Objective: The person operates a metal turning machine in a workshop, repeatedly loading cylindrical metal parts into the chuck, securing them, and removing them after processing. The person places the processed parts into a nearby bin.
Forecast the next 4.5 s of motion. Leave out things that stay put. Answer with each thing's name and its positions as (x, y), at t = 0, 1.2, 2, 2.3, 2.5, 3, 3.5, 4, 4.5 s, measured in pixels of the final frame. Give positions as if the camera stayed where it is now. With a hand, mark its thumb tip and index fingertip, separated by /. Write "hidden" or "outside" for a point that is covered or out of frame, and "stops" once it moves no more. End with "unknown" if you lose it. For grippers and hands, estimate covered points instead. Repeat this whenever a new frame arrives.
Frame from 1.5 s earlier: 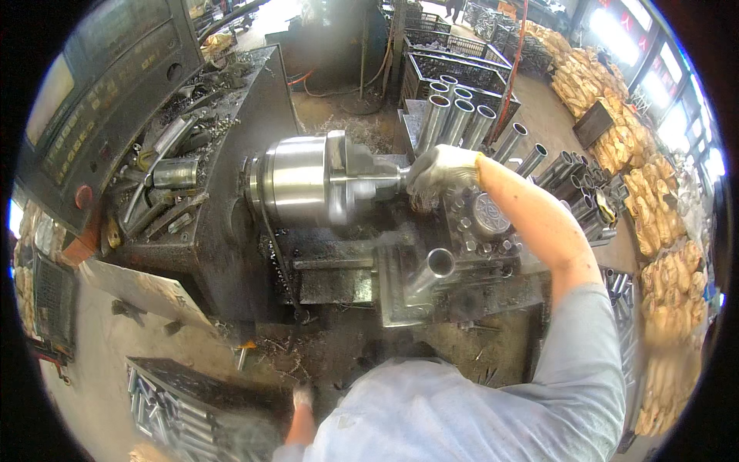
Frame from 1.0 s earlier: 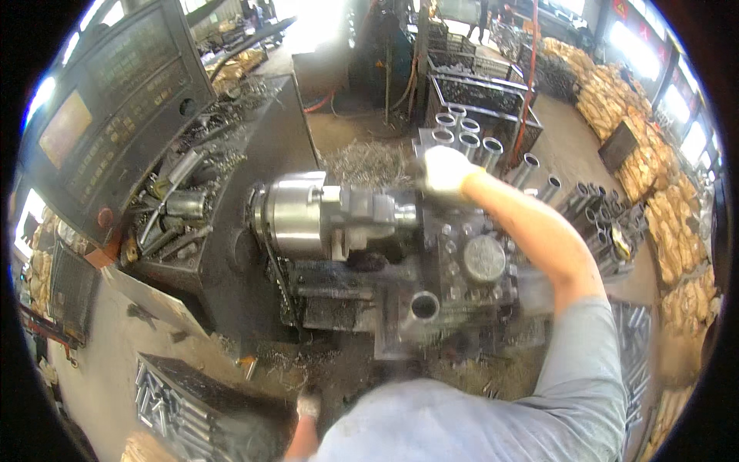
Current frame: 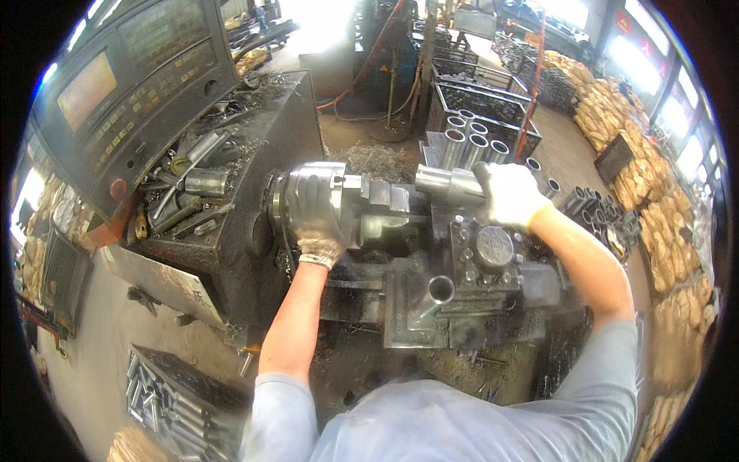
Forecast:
flared steel tube: (445, 182) (490, 328) stops
flared steel tube: (433, 298) (426, 295) (362, 325) (398, 300) (420, 244) (419, 214) (414, 209) stops
split steel sleeve half: (465, 185) hidden (386, 318) (414, 321) (446, 243) hidden hidden hidden hidden
split steel sleeve half: hidden (416, 337) (348, 327) hidden hidden hidden hidden hidden hidden
left hand: (345, 213)/(327, 180) (422, 316)/(400, 279) (323, 294)/(364, 291) (376, 285)/(392, 282) (389, 259)/(388, 253) (289, 364)/(293, 364) (228, 360)/(240, 364) (201, 318)/(188, 313) (173, 183)/(153, 154)
right hand: (478, 212)/(483, 184) (463, 338)/(473, 318) (391, 330)/(395, 321) (405, 349)/(409, 309) (461, 268)/(445, 213) (430, 234)/(425, 213) (414, 229)/(408, 210) (543, 245)/(545, 229) (541, 343)/(543, 326)

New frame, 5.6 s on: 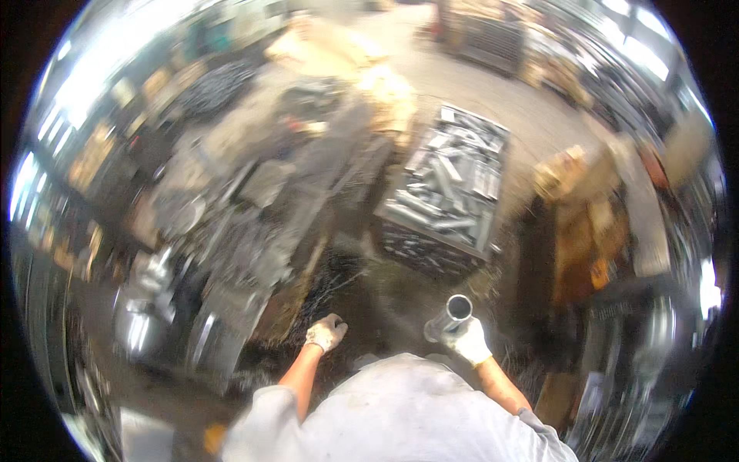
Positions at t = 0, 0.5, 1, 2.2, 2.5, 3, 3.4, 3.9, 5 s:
flared steel tube: (449, 318) (264, 259) (244, 248) (244, 248) (244, 248) (244, 248) (244, 248) (244, 248) (250, 246)
flared steel tube: hidden (164, 257) (164, 257) (172, 268) (165, 232) (230, 317) (241, 326) (279, 327) hidden
split steel sleeve half: hidden hidden hidden hidden hidden hidden hidden (240, 355) (257, 328)
left hand: (347, 326)/(340, 322) (278, 422)/(286, 421) outside (143, 313)/(121, 317) (145, 312)/(123, 314) (220, 314)/(232, 303) (216, 317)/(225, 310) (222, 339)/(225, 336) (225, 325)/(246, 306)
right hand: (435, 331)/(444, 325) (281, 284)/(278, 265) (237, 200)/(232, 198) (184, 267)/(186, 260) (180, 205)/(177, 199) (229, 320)/(239, 323) (254, 334)/(247, 335) (322, 316)/(316, 309) (287, 262)/(277, 224)

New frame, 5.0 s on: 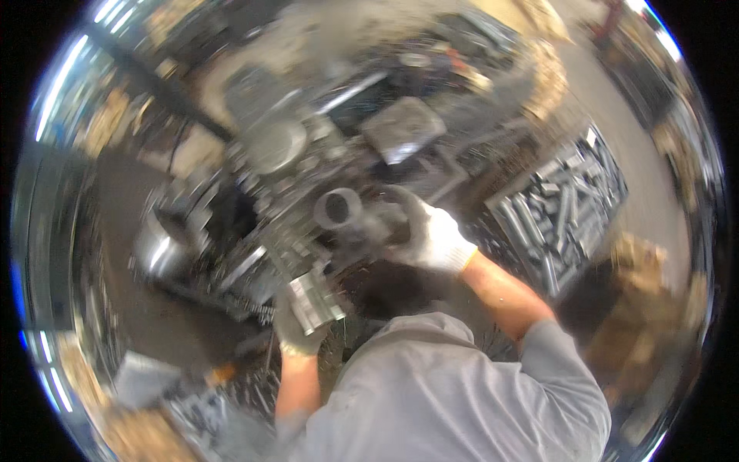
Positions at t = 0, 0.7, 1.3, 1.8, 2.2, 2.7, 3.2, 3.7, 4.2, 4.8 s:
flared steel tube: (350, 217) (291, 230) (241, 283) (287, 313) (239, 272) (156, 240) (236, 147) (241, 157) (211, 168) (211, 168)
split steel sleeve half: (293, 254) (293, 254) (293, 254) (283, 240) (258, 274) (167, 229) hidden hidden hidden hidden
split steel sleeve half: (313, 303) (293, 298) (276, 300) (275, 304) (241, 292) (168, 261) hidden hidden hidden hidden
left hand: (275, 284)/(309, 270) (296, 290)/(292, 272) (255, 281)/(276, 270) (276, 296)/(276, 285) (222, 283)/(241, 256) (131, 284)/(136, 216) (262, 307)/(261, 301) (237, 388)/(241, 379) (234, 383)/(238, 381) (87, 230)/(62, 218)
right hand: (385, 248)/(392, 189) (324, 257)/(325, 226) (286, 295)/(284, 255) (298, 274)/(304, 253) (264, 304)/(270, 266) (176, 262)/(175, 238) (265, 122)/(250, 112) (269, 158)/(272, 145) (220, 149)/(211, 129) (313, 291)/(290, 279)

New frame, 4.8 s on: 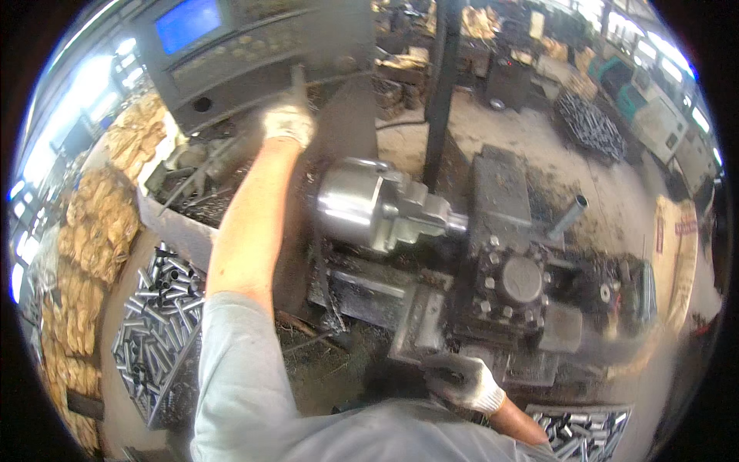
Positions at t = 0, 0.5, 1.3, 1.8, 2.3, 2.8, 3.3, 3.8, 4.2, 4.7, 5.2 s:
flared steel tube: hidden hidden hidden hidden (165, 383) (133, 397) outside outside hidden hidden hidden
flared steel tube: hidden hidden hidden hidden hidden hidden (189, 363) outside outside hidden hidden
left hand: (304, 107)/(295, 65) outside outside outside (187, 428)/(191, 429) (153, 401)/(137, 402) outside outside unknown
right hand: (432, 384)/(426, 360) (335, 406)/(331, 401) outside (199, 429)/(200, 425) (171, 390)/(175, 390) (135, 393)/(136, 392) (192, 369)/(194, 358) outside unknown

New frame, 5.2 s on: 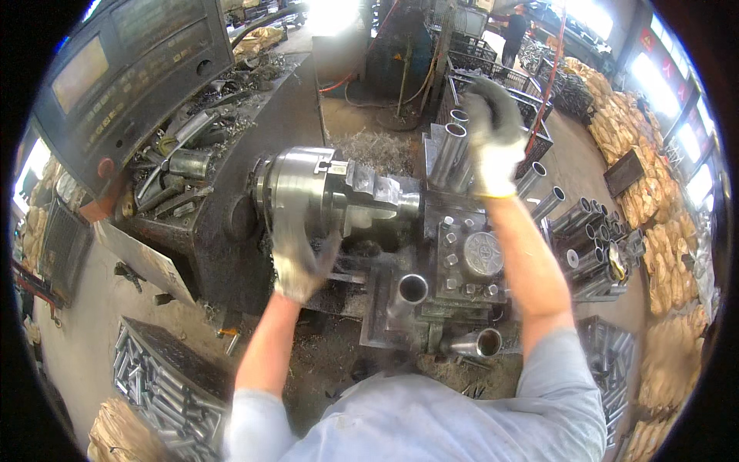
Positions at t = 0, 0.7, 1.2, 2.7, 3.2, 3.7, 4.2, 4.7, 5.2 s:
flared steel tube: (408, 200) (401, 202) (404, 201) (366, 330) (368, 329) (366, 324) (414, 383) (481, 351) (470, 342)
flared steel tube: (475, 344) (475, 344) (475, 344) (475, 344) (475, 344) (475, 344) (475, 344) (432, 355) (335, 351)
split steel sleeve half: hidden hidden hidden (382, 346) (379, 344) (374, 335) (381, 323) stops
split steel sleeve half: hidden hidden hidden hidden hidden hidden (330, 336) (324, 342) (316, 348)
left hand: (329, 234)/(306, 198) (327, 197)/(310, 162) (417, 306)/(407, 279) (374, 322)/(376, 316) (370, 312)/(372, 314) (350, 302)/(344, 299) (303, 308)/(332, 305) (440, 363)/(434, 331) (292, 311)/(330, 314)
right hand: (467, 111)/(474, 101) (405, 220)/(410, 217) (407, 225)/(406, 208) (380, 364)/(395, 348) (371, 365)/(379, 364) (377, 339)/(370, 354) (416, 409)/(410, 369) (451, 362)/(466, 332) (381, 350)/(387, 340)

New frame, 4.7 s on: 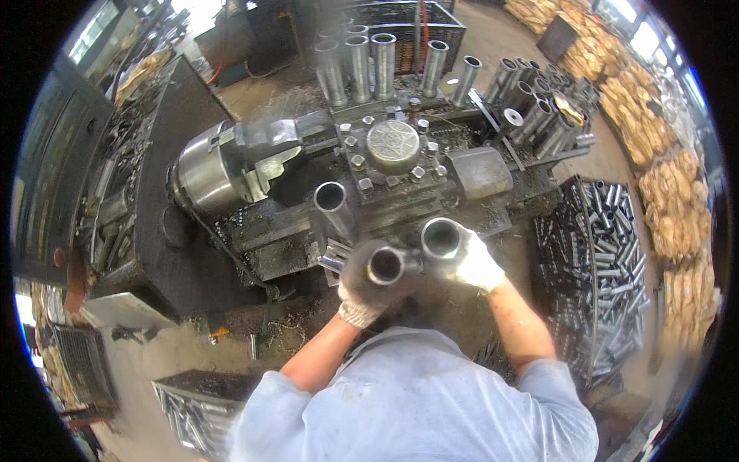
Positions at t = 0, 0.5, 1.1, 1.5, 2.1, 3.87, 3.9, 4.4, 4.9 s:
flared steel tube: (440, 244) (423, 238) (423, 238) (423, 238) (423, 238) (423, 238) (423, 238) (380, 352) outside
flared steel tube: (387, 267) (305, 304) (284, 263) (317, 111) (311, 139) (306, 131) (306, 131) hidden hidden
split steel sleeve half: (335, 258) (338, 262) (305, 270) (333, 107) hidden hidden hidden hidden hidden
left hand: (410, 273)/(383, 242) (257, 286)/(291, 272) (252, 277)/(275, 241) (275, 294)/(277, 282) (256, 338)/(262, 331) (255, 314)/(248, 308) (295, 324)/(290, 319) (367, 413)/(361, 411) outside
right hand: (420, 267)/(423, 231) (356, 285)/(357, 272) (314, 314)/(318, 268) (343, 100)/(337, 90) (338, 158)/(331, 140) (463, 245)/(463, 210) (454, 252)/(453, 211) (384, 342)/(379, 329) outside

